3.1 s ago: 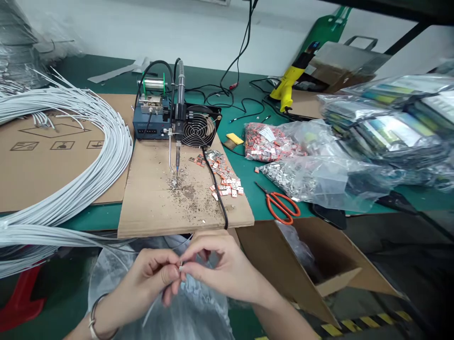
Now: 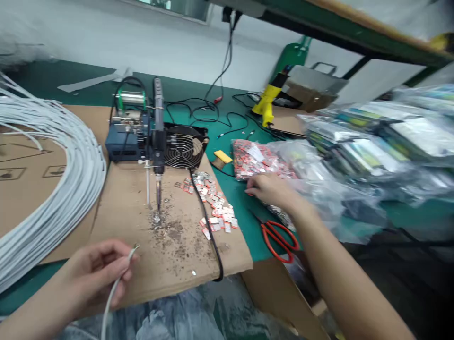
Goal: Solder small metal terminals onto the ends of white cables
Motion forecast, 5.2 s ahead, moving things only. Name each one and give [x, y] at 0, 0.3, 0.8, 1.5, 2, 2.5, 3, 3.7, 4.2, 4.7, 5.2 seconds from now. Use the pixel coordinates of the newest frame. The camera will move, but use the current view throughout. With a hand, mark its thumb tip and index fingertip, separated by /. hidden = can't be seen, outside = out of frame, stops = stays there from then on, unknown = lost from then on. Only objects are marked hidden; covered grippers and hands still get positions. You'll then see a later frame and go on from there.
white cable: [110, 297] [116, 288] [115, 285] [123, 267] [124, 263] [125, 262] [124, 259] [125, 260] [121, 270] [120, 273] [121, 275]
orange and silver USB connector: [245, 192] [240, 193] [233, 196] [164, 215] stops
left hand: [133, 258]/[129, 266] [149, 232]/[142, 232] [159, 219]/[150, 230] [159, 221]/[155, 226] [159, 221]/[157, 228] [160, 220]/[157, 226] [160, 217]/[157, 224] [157, 218]/[156, 225] [156, 222]/[157, 227] [153, 219]/[154, 226] [154, 220]/[154, 224]
right hand: [249, 188]/[249, 190] [249, 191]/[251, 193] [223, 198]/[227, 201] [161, 212]/[161, 212] stops

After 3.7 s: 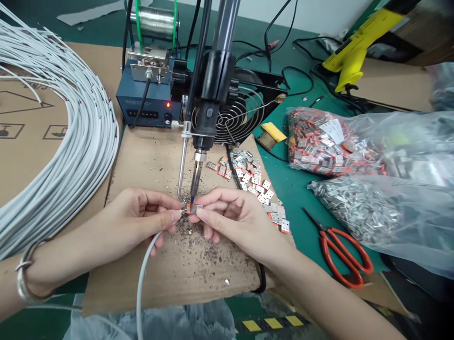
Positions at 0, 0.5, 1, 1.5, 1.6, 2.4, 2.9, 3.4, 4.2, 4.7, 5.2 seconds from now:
white cable: [142, 274] [137, 283] [135, 285] [137, 286] [132, 287] [149, 282] [150, 283] [150, 284] [151, 285] stops
left hand: [187, 214]/[184, 223] [184, 218]/[185, 224] [178, 212]/[180, 220] [181, 214]/[179, 217] [179, 216]/[178, 219] [176, 218]/[175, 224] [176, 216]/[175, 222] [178, 218]/[175, 224] [175, 217]/[175, 225] stops
right hand: [193, 210]/[192, 207] [190, 214]/[190, 209] [191, 213]/[192, 209] [191, 211]/[192, 208] [192, 212]/[192, 209] [192, 213]/[194, 208] [192, 213]/[193, 209] [195, 213]/[195, 210] [196, 216]/[195, 210] [190, 215]/[193, 209] [192, 222]/[193, 210]

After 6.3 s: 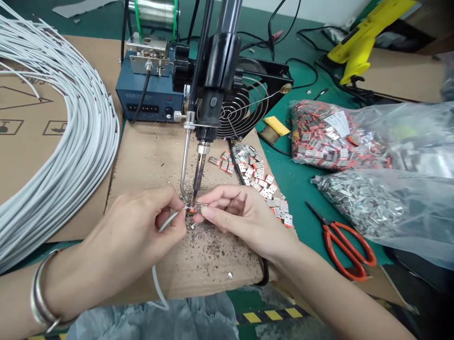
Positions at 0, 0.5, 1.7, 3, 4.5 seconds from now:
white cable: [156, 280] [156, 282] [146, 292] [140, 313] [154, 287]
orange and silver USB connector: [199, 209] [196, 210] [202, 234] [196, 251] [199, 210]
left hand: [175, 215]/[176, 221] [172, 217]/[175, 223] [188, 240]/[184, 246] [186, 247]/[190, 259] [177, 216]/[177, 223]
right hand: [198, 211]/[199, 206] [194, 219]/[196, 207] [200, 236]/[202, 231] [203, 246]/[194, 240] [196, 211]/[196, 208]

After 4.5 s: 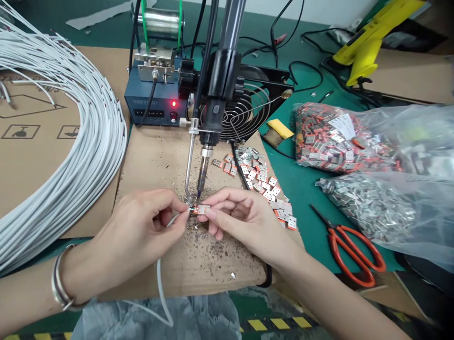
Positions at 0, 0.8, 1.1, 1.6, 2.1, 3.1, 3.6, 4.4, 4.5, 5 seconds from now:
white cable: [160, 281] [159, 284] [159, 286] outside hidden outside [107, 296] [115, 290] [115, 291] [117, 287]
orange and silver USB connector: [202, 210] [202, 210] [199, 211] [228, 284] outside [214, 292] [198, 208] stops
left hand: [182, 215]/[182, 222] [183, 215]/[185, 221] [181, 217]/[181, 224] [201, 292]/[202, 293] outside [205, 299]/[202, 297] [188, 207]/[185, 220] [192, 205]/[190, 218] stops
right hand: [200, 211]/[200, 208] [202, 211]/[202, 209] [198, 211]/[200, 209] [232, 290]/[225, 285] unknown

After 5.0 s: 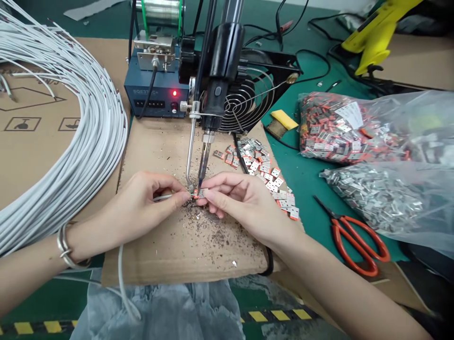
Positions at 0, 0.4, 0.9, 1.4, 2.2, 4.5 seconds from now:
white cable: [121, 271] [121, 270] [123, 271] [125, 279] outside hidden
orange and silver USB connector: [201, 194] [202, 193] [202, 192] [201, 197] outside hidden
left hand: [192, 195]/[191, 206] [194, 197]/[194, 206] [192, 196]/[192, 207] [190, 201]/[193, 207] outside unknown
right hand: [199, 195]/[199, 190] [201, 192]/[199, 189] [201, 191]/[200, 189] [201, 195]/[201, 193] outside unknown

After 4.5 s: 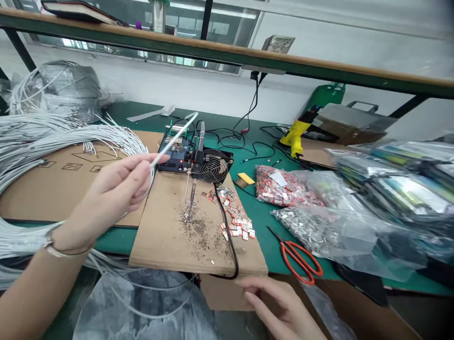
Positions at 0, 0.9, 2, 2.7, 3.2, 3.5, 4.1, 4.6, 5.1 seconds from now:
white cable: [157, 159] [159, 332] [159, 331] [171, 310] [173, 307] [177, 301] [154, 338] [165, 338] [178, 295]
left hand: [151, 169]/[161, 169] [176, 293]/[182, 299] [181, 298]/[181, 319] [184, 300]/[178, 332] [182, 302]/[182, 316] [184, 301]/[180, 314] [182, 302]/[177, 331] [178, 307]/[178, 334] [185, 304]/[176, 312]

